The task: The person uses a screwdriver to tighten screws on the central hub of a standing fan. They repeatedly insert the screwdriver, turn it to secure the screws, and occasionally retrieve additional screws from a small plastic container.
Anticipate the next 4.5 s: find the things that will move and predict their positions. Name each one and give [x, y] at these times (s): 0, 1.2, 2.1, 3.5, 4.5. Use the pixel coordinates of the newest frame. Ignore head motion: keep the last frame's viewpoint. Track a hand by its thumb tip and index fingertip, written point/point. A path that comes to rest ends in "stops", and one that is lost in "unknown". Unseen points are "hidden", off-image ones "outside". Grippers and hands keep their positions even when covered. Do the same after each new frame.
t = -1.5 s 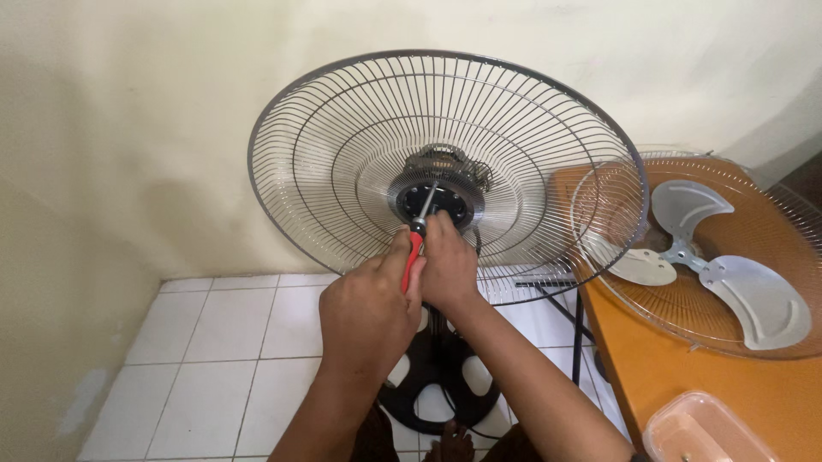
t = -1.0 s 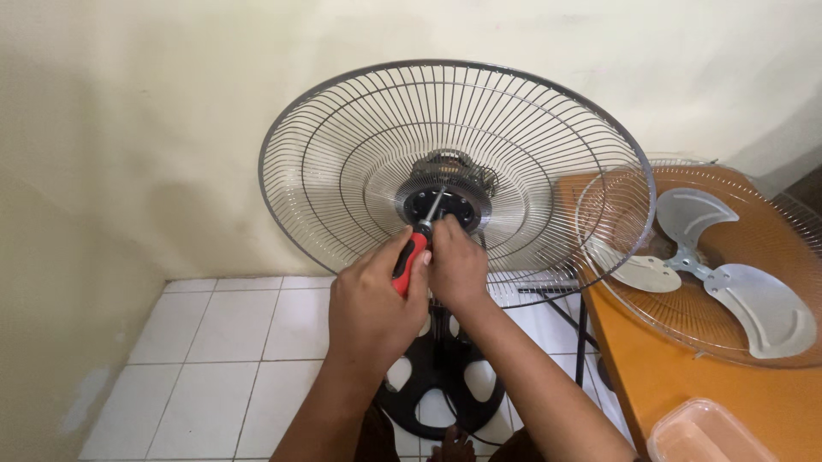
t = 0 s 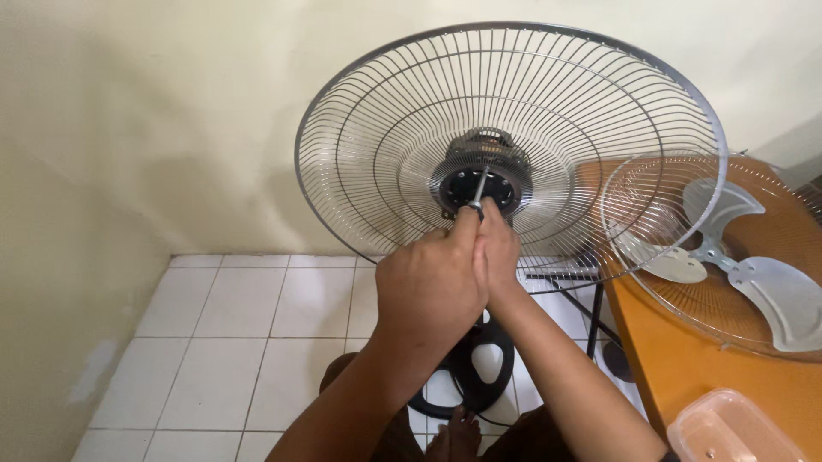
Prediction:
red and black screwdriver: [474, 212] [484, 194] [483, 200] [467, 222] [557, 379]
standing fan with wire rear guard: [482, 184] [486, 179] [484, 182] [484, 180] [596, 255]
left hand: [482, 247]/[469, 232] [480, 231]/[474, 194] [473, 234]/[463, 216] [461, 264]/[458, 199] [550, 411]/[564, 354]
right hand: [460, 220]/[471, 223] [464, 218]/[477, 202] [468, 226]/[473, 205] [457, 222]/[476, 214] [689, 357]/[718, 350]

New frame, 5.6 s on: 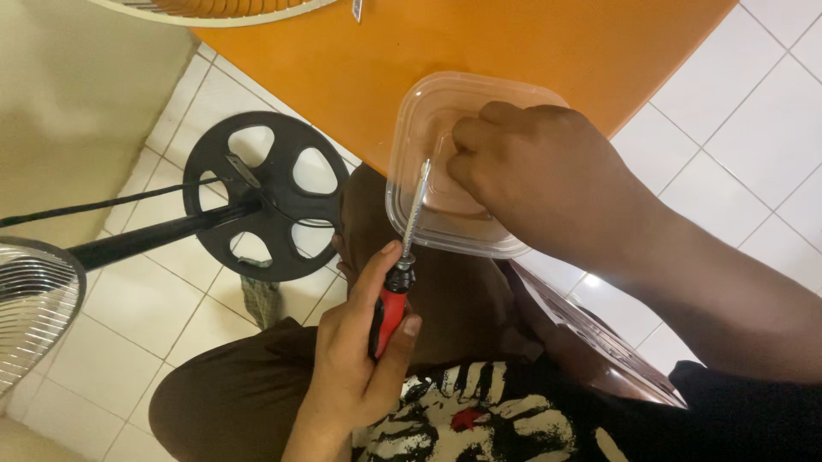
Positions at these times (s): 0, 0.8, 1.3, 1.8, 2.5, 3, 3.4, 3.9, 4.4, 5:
red and black screwdriver: [399, 276] [434, 301] [449, 319] [476, 373] [462, 382] [451, 363] [345, 367] [134, 418] [155, 415] [164, 439]
small silver screw: hidden hidden [534, 201] [564, 271] [537, 292] [499, 285] [325, 276] [76, 314] [61, 354] [137, 352]
left hand: [410, 319]/[391, 245] [437, 340]/[431, 271] [453, 363]/[450, 284] [473, 434]/[479, 340] [462, 441]/[464, 345] [457, 415]/[438, 348] [360, 420]/[331, 361] [165, 452]/[106, 424] [185, 442]/[136, 411] [197, 458]/[130, 440]
right hand: [493, 171]/[481, 168] [509, 196]/[513, 199] [533, 216]/[538, 197] [570, 287]/[567, 266] [555, 295]/[537, 284] [524, 281]/[502, 273] [337, 268]/[320, 274] [82, 313]/[80, 311] [78, 357]/[55, 351] [56, 415]/[23, 383]

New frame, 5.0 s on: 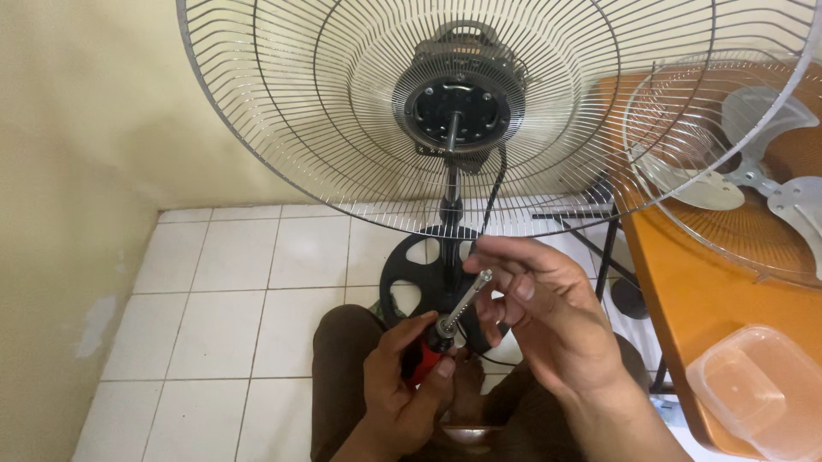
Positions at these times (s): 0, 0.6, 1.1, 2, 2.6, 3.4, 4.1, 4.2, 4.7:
red and black screwdriver: [442, 334] [425, 341] [419, 339] [418, 332] [420, 324] [414, 301] [416, 239] [415, 237] [424, 226]
small silver screw: [485, 276] [460, 292] [454, 291] [455, 277] [456, 266] [445, 235] [439, 166] [437, 165] [444, 157]
left hand: [443, 364]/[429, 316] [432, 365]/[411, 325] [425, 363]/[406, 321] [422, 356]/[407, 316] [423, 351]/[408, 312] [420, 327]/[407, 290] [423, 267]/[410, 235] [423, 263]/[409, 231] [430, 255]/[417, 219]
right hand: [525, 282]/[491, 249] [668, 157]/[725, 121] [664, 169]/[674, 147] [671, 164]/[681, 139] [670, 164]/[689, 138] [461, 188]/[449, 123] [458, 170]/[447, 114] [462, 162]/[445, 112] [461, 156]/[446, 112]

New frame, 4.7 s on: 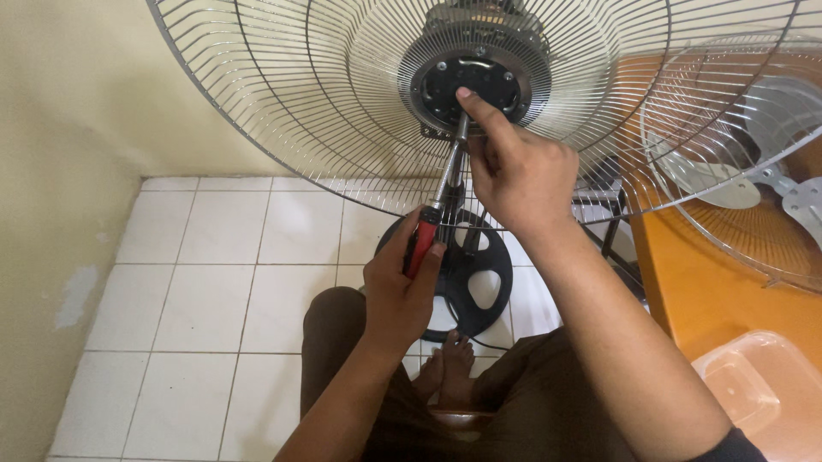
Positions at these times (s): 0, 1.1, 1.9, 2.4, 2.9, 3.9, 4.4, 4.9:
right hand: [476, 140]/[464, 91] [471, 142]/[462, 98] [469, 147]/[463, 104] [470, 143]/[464, 103] [470, 142]/[463, 104] [474, 149]/[492, 122] [473, 150]/[477, 141] [472, 154]/[477, 143]

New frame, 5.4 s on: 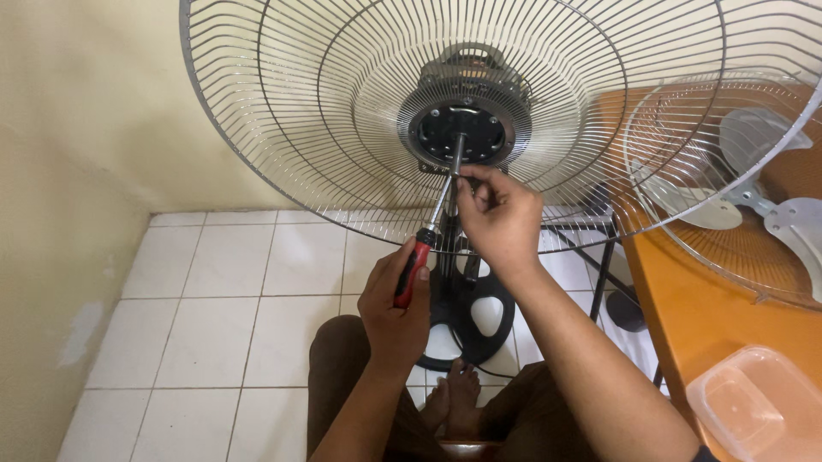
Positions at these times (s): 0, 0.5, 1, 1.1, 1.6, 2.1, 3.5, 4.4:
left hand: [422, 268]/[412, 237] [431, 270]/[420, 237] [432, 269]/[423, 235] [431, 270]/[421, 235] [431, 265]/[416, 239] [424, 271]/[422, 246] [417, 273]/[413, 256] [437, 271]/[426, 249]
right hand: [461, 184]/[462, 170] [457, 191]/[460, 171] [466, 185]/[473, 163] [470, 178]/[479, 151] [465, 165]/[450, 131] [462, 171]/[449, 133] [466, 183]/[455, 142] [462, 198]/[451, 135]

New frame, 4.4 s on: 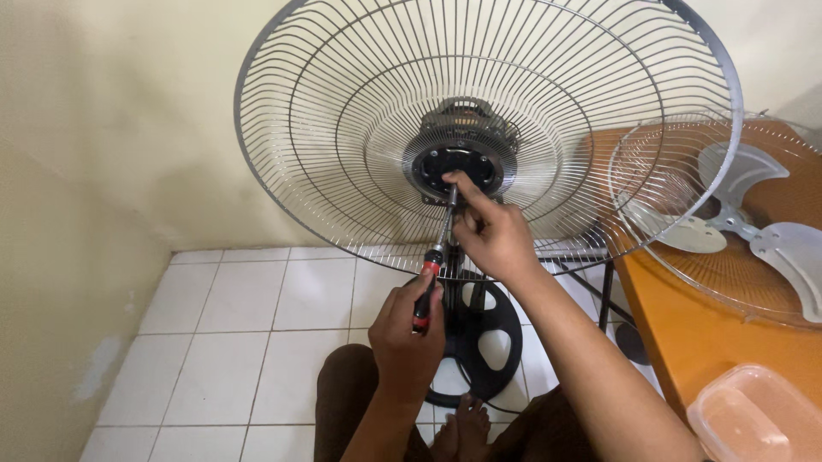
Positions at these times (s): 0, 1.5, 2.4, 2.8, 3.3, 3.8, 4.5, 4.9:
left hand: [438, 290]/[428, 270] [433, 283]/[422, 248] [441, 281]/[433, 254] [429, 282]/[421, 269] [433, 282]/[425, 266] [424, 285]/[406, 267] [429, 293]/[414, 278] [427, 293]/[412, 269]
right hand: [461, 225]/[450, 171] [461, 236]/[442, 170] [458, 237]/[443, 170] [459, 238]/[442, 174] [458, 239]/[443, 174] [454, 240]/[445, 166] [473, 243]/[490, 247] [458, 268]/[473, 268]

